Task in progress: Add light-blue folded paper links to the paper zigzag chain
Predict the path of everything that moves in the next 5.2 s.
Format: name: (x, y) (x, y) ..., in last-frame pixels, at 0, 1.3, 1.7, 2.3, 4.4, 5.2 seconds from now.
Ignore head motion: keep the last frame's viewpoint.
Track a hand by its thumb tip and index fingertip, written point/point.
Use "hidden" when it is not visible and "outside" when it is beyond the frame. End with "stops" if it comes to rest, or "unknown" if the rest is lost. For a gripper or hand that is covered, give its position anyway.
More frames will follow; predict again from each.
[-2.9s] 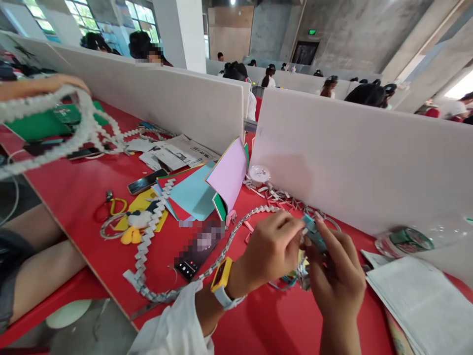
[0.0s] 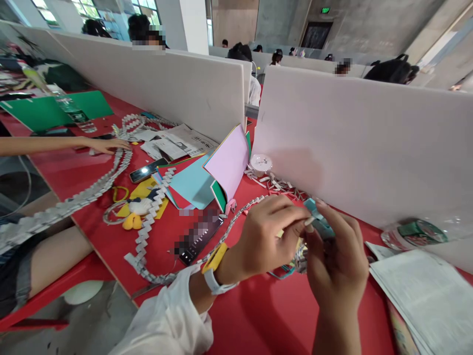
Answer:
grey zigzag paper chain with light-blue end: (300, 256) (303, 256) (301, 256) (302, 260) (321, 280) (323, 265)
light-blue folded paper link: (320, 223) (324, 213) (320, 215) (316, 215) (321, 256) (321, 214)
left hand: (307, 218)/(314, 221) (313, 218)/(316, 210) (310, 215)/(313, 210) (304, 213)/(311, 212) (310, 246)/(330, 247) (310, 227)/(303, 213)
right hand: (312, 232)/(319, 202) (316, 226)/(333, 197) (312, 226)/(324, 197) (307, 222)/(314, 195) unknown

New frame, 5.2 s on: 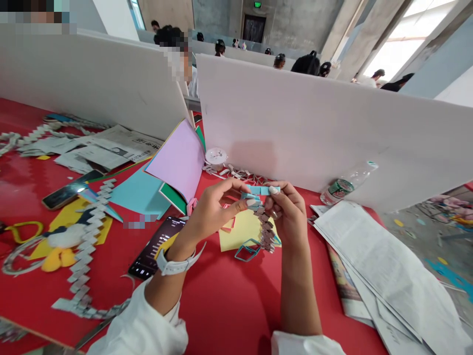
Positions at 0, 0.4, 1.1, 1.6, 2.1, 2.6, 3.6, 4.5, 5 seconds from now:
grey zigzag paper chain with light-blue end: (266, 233) (260, 236) (245, 242) (246, 246) (254, 254) (254, 245) (250, 245) (250, 247) (241, 243)
light-blue folded paper link: (260, 190) (267, 204) (252, 211) (261, 216) (267, 232) (266, 208) (255, 201) (258, 197) (250, 196)
left hand: (252, 203)/(246, 194) (255, 205)/(254, 202) (251, 205)/(249, 205) (252, 206)/(249, 207) (257, 212)/(253, 215) (258, 205)/(255, 208) (250, 202)/(248, 206) (256, 194)/(255, 195) (249, 200)/(253, 200)
right hand: (272, 188)/(268, 187) (256, 199)/(259, 197) (260, 211)/(259, 202) (260, 225)/(258, 205) (270, 232)/(256, 227) (265, 210)/(261, 206) (258, 208)/(266, 213) (262, 199)/(272, 204) (253, 198)/(259, 198)

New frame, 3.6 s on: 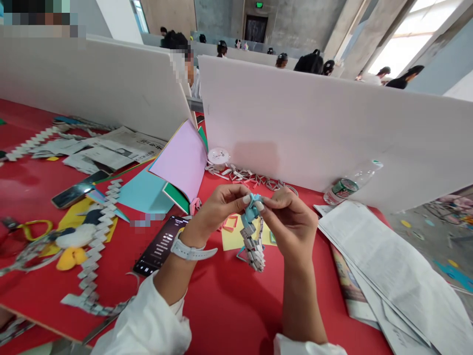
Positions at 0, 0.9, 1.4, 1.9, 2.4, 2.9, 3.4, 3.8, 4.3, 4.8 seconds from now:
grey zigzag paper chain with light-blue end: (252, 244) (252, 245) (243, 242) (240, 242) (243, 244) (249, 243) stops
left hand: (252, 200)/(250, 205) (258, 193)/(257, 194) (251, 199)/(255, 199) (252, 199)/(250, 205) (253, 195)/(260, 195) (257, 195)/(259, 187) (255, 197)/(254, 177) (255, 205)/(258, 186) (255, 204)/(261, 190) (253, 202)/(259, 185)
right hand: (260, 206)/(268, 211) (264, 198)/(274, 202) (255, 197)/(261, 197) (253, 197)/(258, 196) (256, 200)/(261, 199) (261, 198)/(266, 201) (266, 197)/(270, 201) (263, 201)/(266, 207) (262, 203)/(266, 209) (262, 201)/(265, 202)

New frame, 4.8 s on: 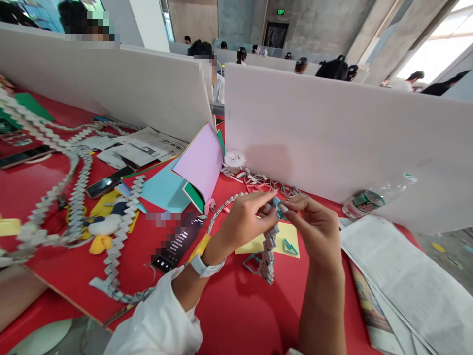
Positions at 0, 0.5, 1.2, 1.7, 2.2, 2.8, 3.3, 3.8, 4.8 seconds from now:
grey zigzag paper chain with light-blue end: (268, 253) (268, 251) (259, 253) (254, 248) (264, 246) (259, 249) (261, 245) (263, 245) (256, 251)
light-blue folded paper link: (278, 205) (278, 201) (284, 211) (280, 207) (281, 201) (283, 212) (276, 198) (278, 201) (287, 202)
left hand: (273, 208)/(280, 192) (278, 205)/(280, 192) (280, 208)/(292, 200) (277, 204)/(288, 195) (277, 204)/(288, 191) (276, 212)/(294, 202) (271, 200)/(279, 185) (277, 204)/(283, 196) (286, 211)/(285, 192)
right hand: (283, 208)/(286, 209) (287, 207)/(287, 205) (290, 216)/(291, 217) (283, 211)/(287, 205) (286, 203)/(287, 208) (286, 211)/(287, 213) (278, 201)/(279, 199) (282, 206)/(283, 202) (295, 210)/(300, 204)

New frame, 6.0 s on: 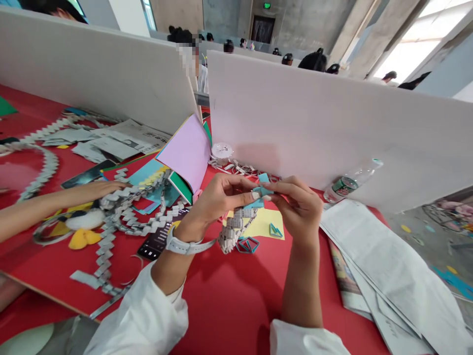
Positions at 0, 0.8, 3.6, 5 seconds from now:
grey zigzag paper chain with light-blue end: (234, 229) (247, 241) hidden outside
light-blue folded paper link: (263, 187) (290, 207) hidden outside
long grey zigzag paper chain with yellow end: (137, 207) (137, 207) outside hidden
left hand: (263, 197)/(262, 193) (226, 206)/(220, 192) (195, 193)/(191, 174) outside/(415, 264)
right hand: (268, 195)/(265, 187) (289, 218)/(292, 209) unknown

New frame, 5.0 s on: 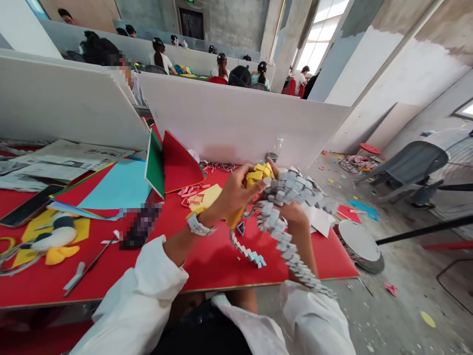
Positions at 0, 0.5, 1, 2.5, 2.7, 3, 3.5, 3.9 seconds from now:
grey zigzag paper chain with light-blue end: (238, 245) (243, 221) (246, 211) (243, 191) stops
light-blue folded paper link: (261, 262) (253, 270) (248, 274) hidden hidden hidden hidden hidden
long grey zigzag paper chain with yellow end: (285, 192) (298, 200) (304, 203) (249, 179) stops
folded stack of colored paper with lilac sheet: (171, 164) (171, 164) (171, 164) (147, 157) (147, 156) (147, 157) (144, 156) (142, 154)
small white round spool: (194, 155) (194, 155) (194, 155) hidden (158, 144) (151, 146) (148, 152) (145, 145)
left hand: (263, 181)/(256, 176) (249, 173)/(254, 160) (199, 185)/(185, 166) (139, 164)/(134, 150) (141, 165)/(132, 152) (142, 165)/(131, 153) (139, 161)/(131, 148) (139, 158)/(131, 146)

